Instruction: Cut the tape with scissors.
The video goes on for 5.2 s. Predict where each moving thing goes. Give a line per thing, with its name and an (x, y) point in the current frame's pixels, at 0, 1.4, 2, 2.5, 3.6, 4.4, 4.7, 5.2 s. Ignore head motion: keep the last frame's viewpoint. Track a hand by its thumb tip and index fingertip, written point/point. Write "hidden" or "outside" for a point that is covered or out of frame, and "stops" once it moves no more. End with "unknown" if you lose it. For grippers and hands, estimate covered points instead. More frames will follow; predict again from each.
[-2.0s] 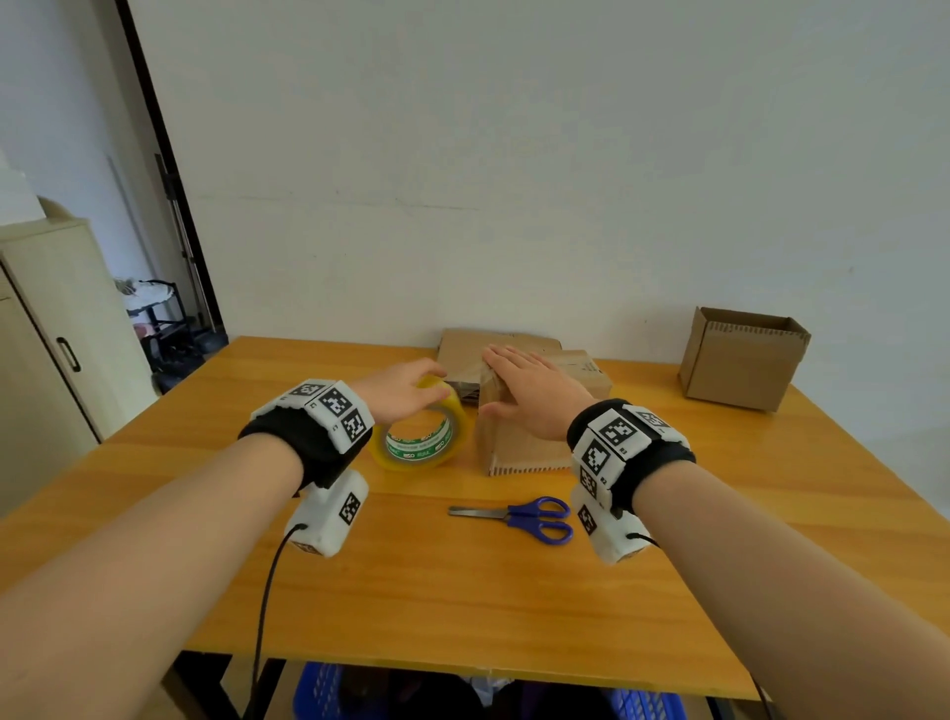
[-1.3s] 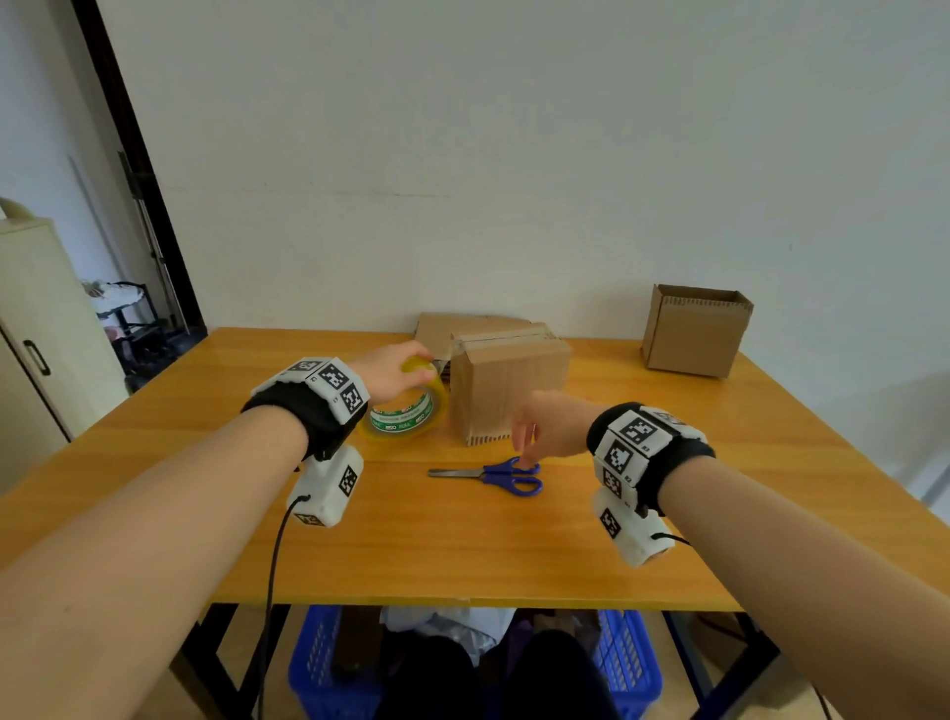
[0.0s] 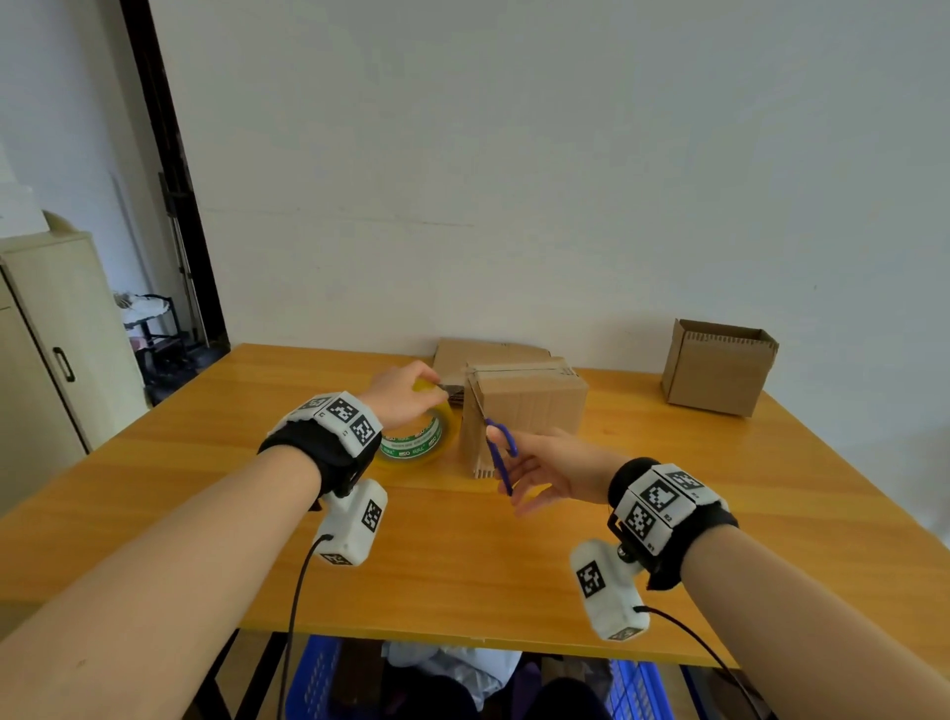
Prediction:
yellowish packing tape roll: (417, 428) (415, 426) (405, 424) (394, 416) (397, 458) (405, 461) stops
blue-handled scissors: (494, 442) (473, 417) (474, 422) (469, 427) (484, 434) (487, 434) (488, 474) (499, 486)
small brown cardboard box: (525, 414) (525, 414) (525, 414) (525, 414) (525, 414) (525, 414) (501, 404) (504, 389)
left hand: (446, 393)/(439, 379) (446, 397)/(436, 378) (436, 408)/(433, 383) (419, 415)/(420, 388) (422, 465)/(409, 424) (423, 395)/(467, 364) (433, 383)/(467, 363) (494, 389)/(468, 372)
right hand: (487, 436)/(494, 477) (468, 421)/(474, 454) (475, 436)/(480, 457) (473, 443)/(478, 460) (474, 446)/(488, 467) (487, 455)/(505, 463) (492, 489)/(509, 500) (513, 497)/(518, 486)

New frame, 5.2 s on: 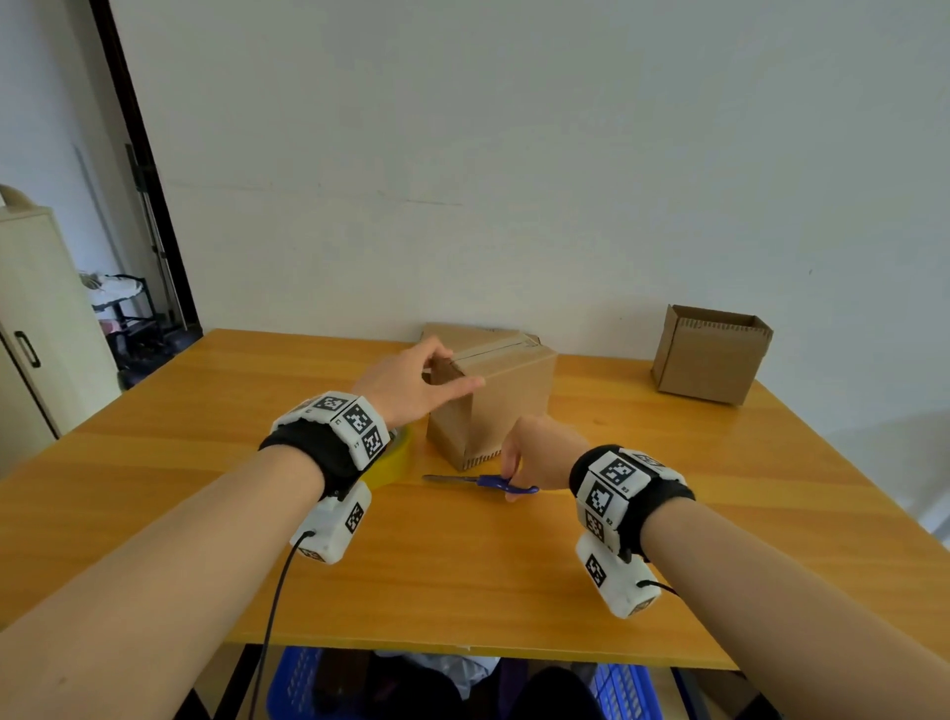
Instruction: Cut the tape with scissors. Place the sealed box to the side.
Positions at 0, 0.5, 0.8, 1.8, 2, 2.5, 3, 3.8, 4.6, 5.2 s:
small brown cardboard box: (493, 399) (507, 396) (507, 398) (503, 390) (503, 393) (503, 397) (508, 405) (525, 382) (600, 376) (729, 374)
left hand: (482, 381)/(454, 362) (483, 380)/(463, 341) (474, 378)/(471, 343) (479, 371)/(455, 334) (479, 371)/(447, 333) (477, 359)/(440, 336) (464, 361)/(459, 372) (463, 379)/(460, 354) (547, 312)/(544, 322) (688, 332)/(678, 334)
right hand: (502, 493)/(507, 480) (512, 485)/(507, 480) (514, 492)/(505, 484) (523, 354)/(548, 336) (524, 351)/(552, 339) (521, 352)/(522, 376) (561, 341)/(550, 374) (584, 368)/(571, 362) (666, 337)/(648, 344) (791, 351)/(769, 350)

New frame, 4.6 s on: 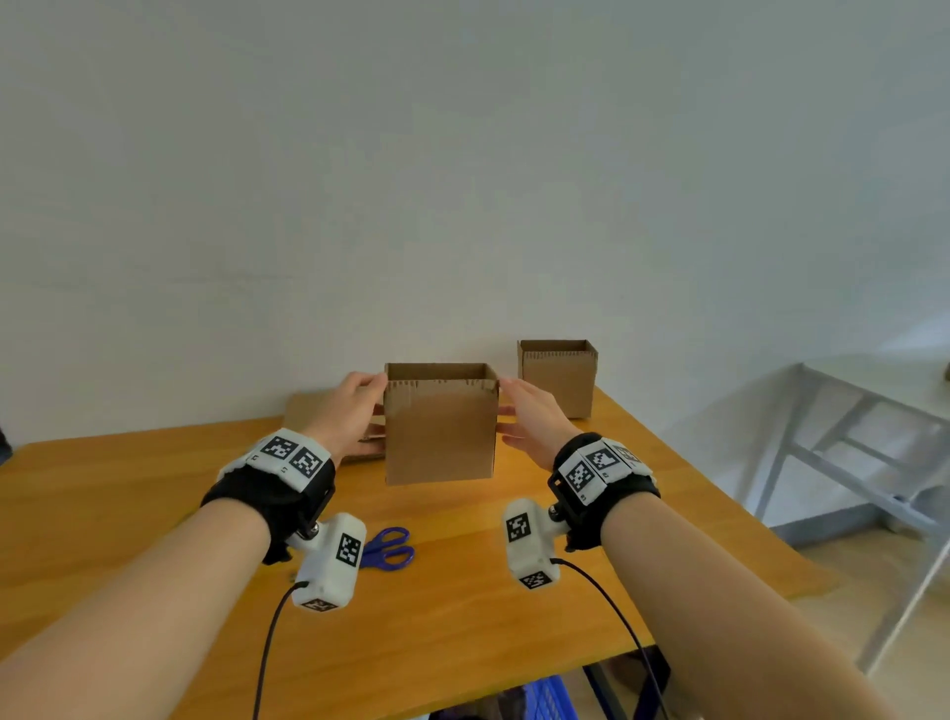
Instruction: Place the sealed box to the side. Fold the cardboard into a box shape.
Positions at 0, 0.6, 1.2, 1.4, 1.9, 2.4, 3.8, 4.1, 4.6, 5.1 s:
small brown cardboard box: (441, 423) (559, 399) (576, 396) stops
foldable brown cardboard box: (315, 411) (315, 411) (315, 411) (315, 411) (315, 411) (315, 411) (347, 389) (356, 388) (399, 427) (394, 446)
left hand: (388, 372)/(392, 380) (524, 366)/(520, 368) (543, 377)/(533, 367) (540, 383)/(529, 372) (472, 385)/(469, 372) (345, 393)/(348, 387) (302, 398)/(288, 405) (305, 402)/(291, 395) (343, 461)/(326, 435) (334, 477)/(312, 447)
right hand: (498, 377)/(489, 383) (606, 368)/(593, 369) (619, 372)/(611, 370) (618, 366)/(630, 358) (575, 361)/(574, 366) (452, 378)/(455, 367) (378, 390)/(408, 362) (393, 389)/(426, 357) (437, 423)/(474, 389) (433, 440)/(461, 411)

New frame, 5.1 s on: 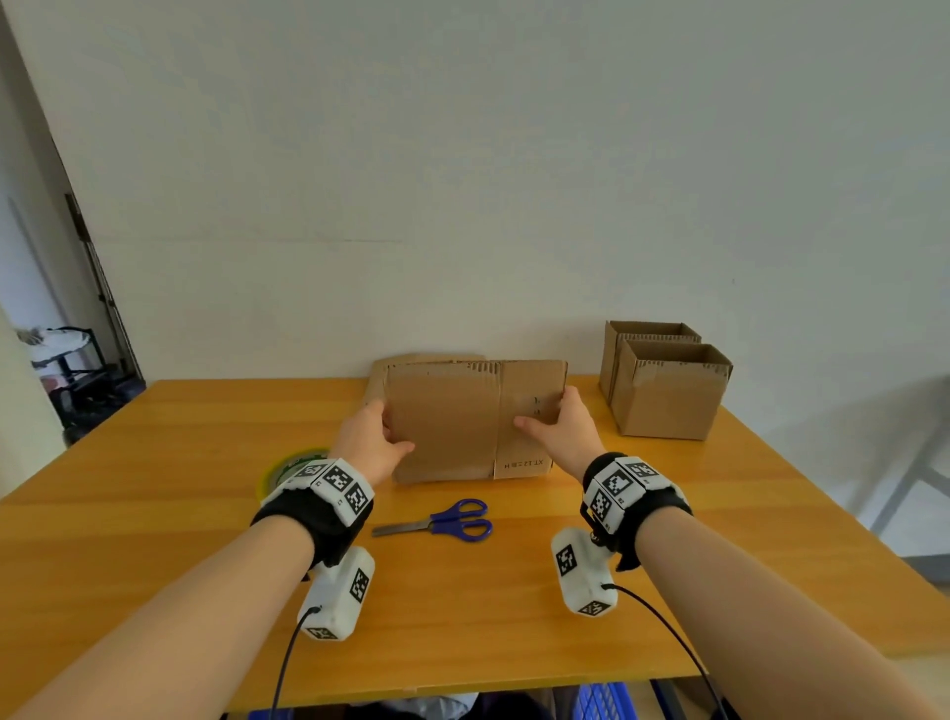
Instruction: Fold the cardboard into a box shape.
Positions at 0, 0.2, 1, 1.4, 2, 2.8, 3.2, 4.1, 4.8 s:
foldable brown cardboard box: (475, 420) (475, 422) (465, 426) (454, 427) (458, 426) (459, 418) (457, 405) (455, 402) (456, 415)
left hand: (415, 444)/(395, 412) (417, 440)/(393, 408) (400, 390)/(402, 400) (381, 380)/(398, 405) (399, 391)/(412, 405) (406, 376)/(419, 391) (416, 400)/(411, 371) (417, 405)/(393, 357) (425, 391)/(397, 368)
right hand: (516, 418)/(545, 392) (515, 420)/(544, 395) (510, 442)/(547, 390) (512, 425)/(522, 393) (515, 387)/(510, 396) (517, 377)/(509, 383) (503, 416)/(503, 372) (504, 399)/(505, 386) (488, 402)/(495, 361)

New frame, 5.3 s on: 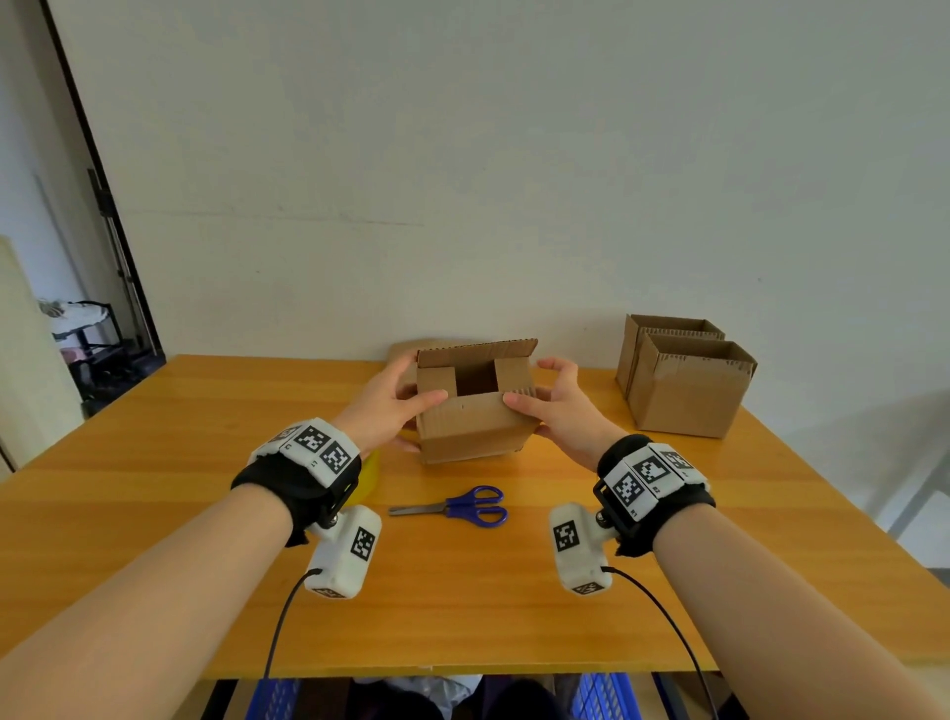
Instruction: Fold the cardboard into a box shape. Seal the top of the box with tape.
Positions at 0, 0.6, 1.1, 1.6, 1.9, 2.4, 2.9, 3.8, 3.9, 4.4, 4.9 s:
yellowish packing tape roll: (358, 480) (358, 480) (358, 480) (358, 480) (358, 480) (327, 476) (329, 433) (430, 357) stops
foldable brown cardboard box: (475, 402) (471, 412) (467, 419) stops
left hand: (448, 392)/(430, 349) (445, 380)/(440, 355) (443, 371)/(443, 359) (444, 367)/(440, 368) (417, 365)/(419, 356) (363, 496)/(361, 464) (359, 430)/(373, 398) (448, 372)/(461, 345) (448, 375)/(461, 348) (444, 381)/(452, 350) (445, 377)/(452, 355)
right hand: (505, 394)/(533, 357) (497, 431)/(504, 361) (497, 405)/(505, 363) (459, 396)/(459, 357) (461, 390)/(457, 361) (462, 389)/(452, 371) (465, 390)/(452, 371) (466, 362)/(454, 337) (464, 354)/(453, 342) stops

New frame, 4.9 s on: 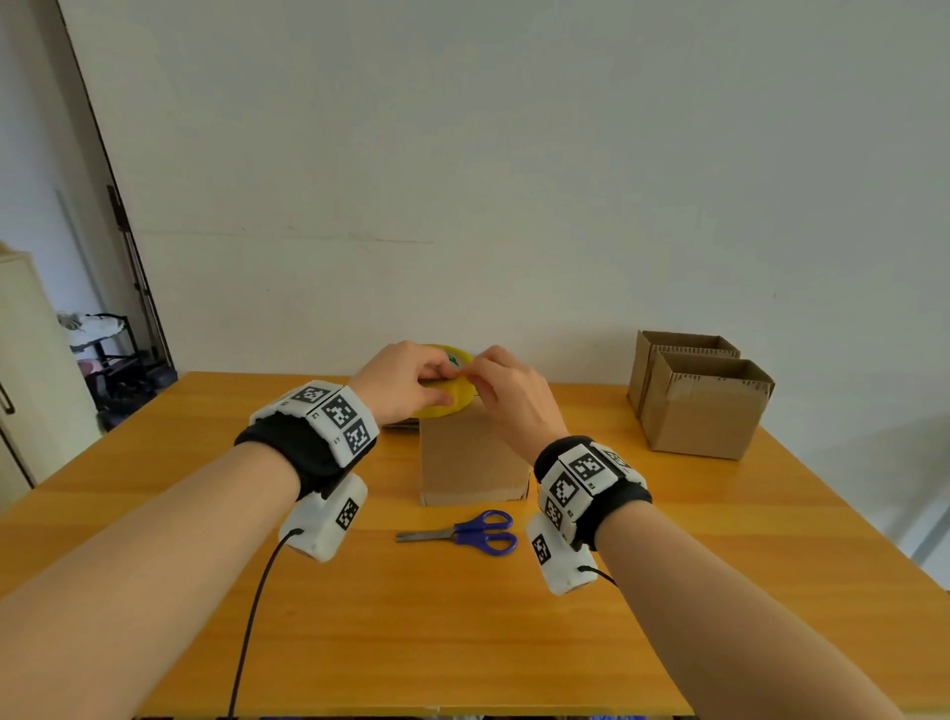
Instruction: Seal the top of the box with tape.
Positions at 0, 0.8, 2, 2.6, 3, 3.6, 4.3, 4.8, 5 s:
yellowish packing tape roll: (439, 382) (439, 382) (430, 378) (443, 339) (455, 338) (446, 338) (471, 339) (468, 338) (480, 342)
left hand: (453, 400)/(459, 377) (454, 393)/(459, 369) (408, 409)/(395, 353) (432, 335)/(409, 322) (429, 328)/(419, 327) (416, 336)/(411, 344) (443, 344)/(449, 364) (443, 336)/(448, 358) (455, 333)/(451, 359)
right hand: (471, 374)/(464, 367) (471, 384)/(478, 389) (476, 384)/(485, 373) (493, 369)/(494, 366) (497, 370)/(499, 367) (510, 367)/(504, 367) (520, 367)/(514, 365) (544, 373)/(542, 365) (549, 379)/(546, 371)

